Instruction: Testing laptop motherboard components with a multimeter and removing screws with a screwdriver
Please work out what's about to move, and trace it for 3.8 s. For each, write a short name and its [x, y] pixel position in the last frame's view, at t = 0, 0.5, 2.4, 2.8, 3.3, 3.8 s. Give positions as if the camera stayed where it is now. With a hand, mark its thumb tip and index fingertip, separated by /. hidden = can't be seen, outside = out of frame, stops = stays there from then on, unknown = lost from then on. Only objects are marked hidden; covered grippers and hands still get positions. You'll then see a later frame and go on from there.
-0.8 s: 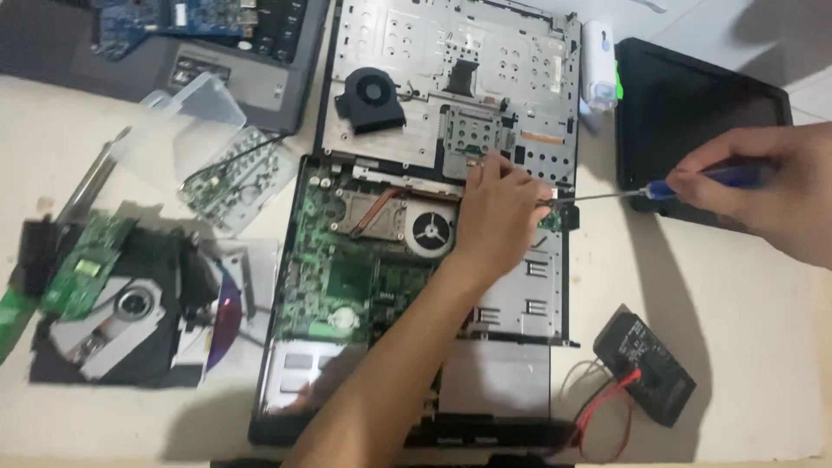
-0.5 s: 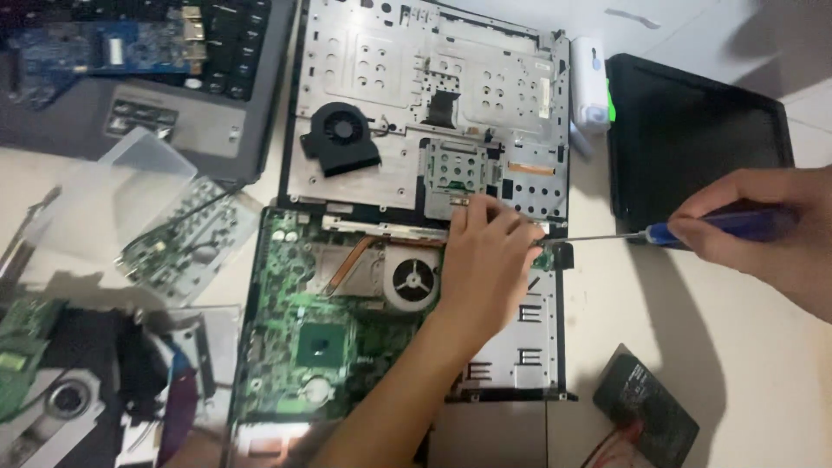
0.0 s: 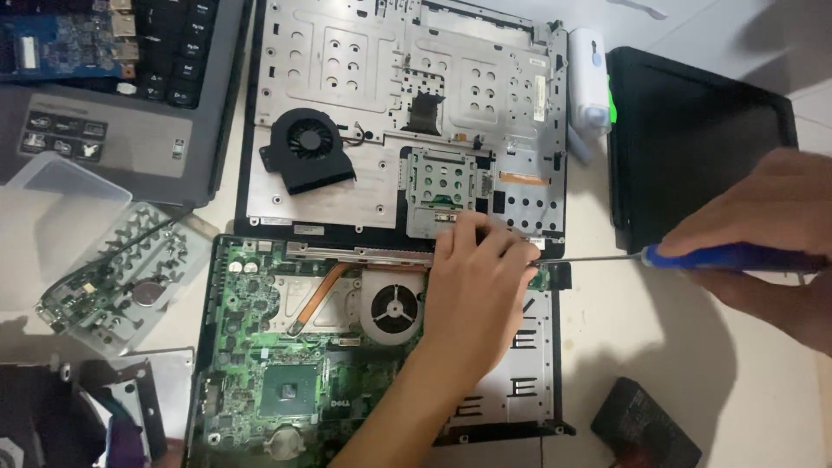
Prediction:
blue-handled screwdriver: [657, 256] [648, 259] [705, 266] [661, 409] [577, 457] [572, 464]
left hand: [532, 270]/[531, 261] [530, 274]/[530, 265] [526, 269]/[530, 263] [535, 271]/[540, 260] [500, 285]/[511, 256] [513, 302]/[528, 257]
right hand: [689, 283]/[653, 236] [674, 281]/[653, 263] [767, 261]/[760, 273] [713, 418]/[694, 412] outside outside

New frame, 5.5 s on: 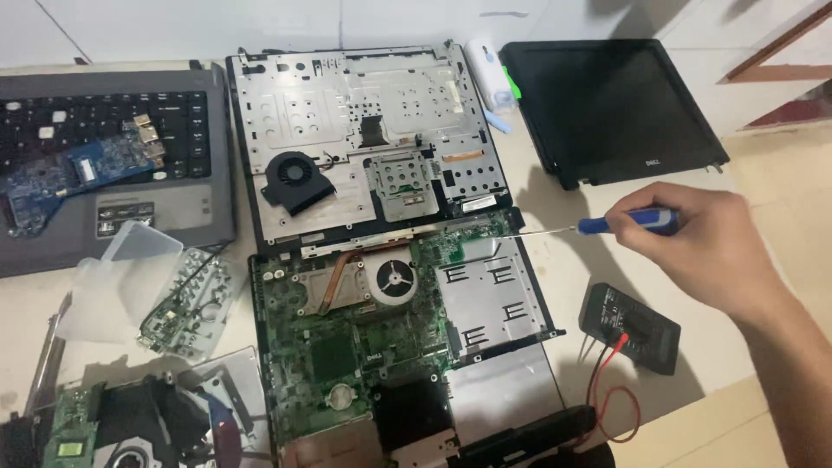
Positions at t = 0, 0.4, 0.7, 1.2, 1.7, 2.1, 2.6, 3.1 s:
blue-handled screwdriver: [588, 226] [582, 208] [581, 207] [568, 203] [557, 220] [536, 228] [564, 288] [588, 297]
right hand: [617, 222]/[616, 229] [607, 201]/[611, 204] [607, 199]/[611, 204] [573, 202]/[582, 201] [575, 235]/[572, 212] [548, 236]/[542, 223] [579, 301]/[578, 296] [605, 318]/[602, 302]

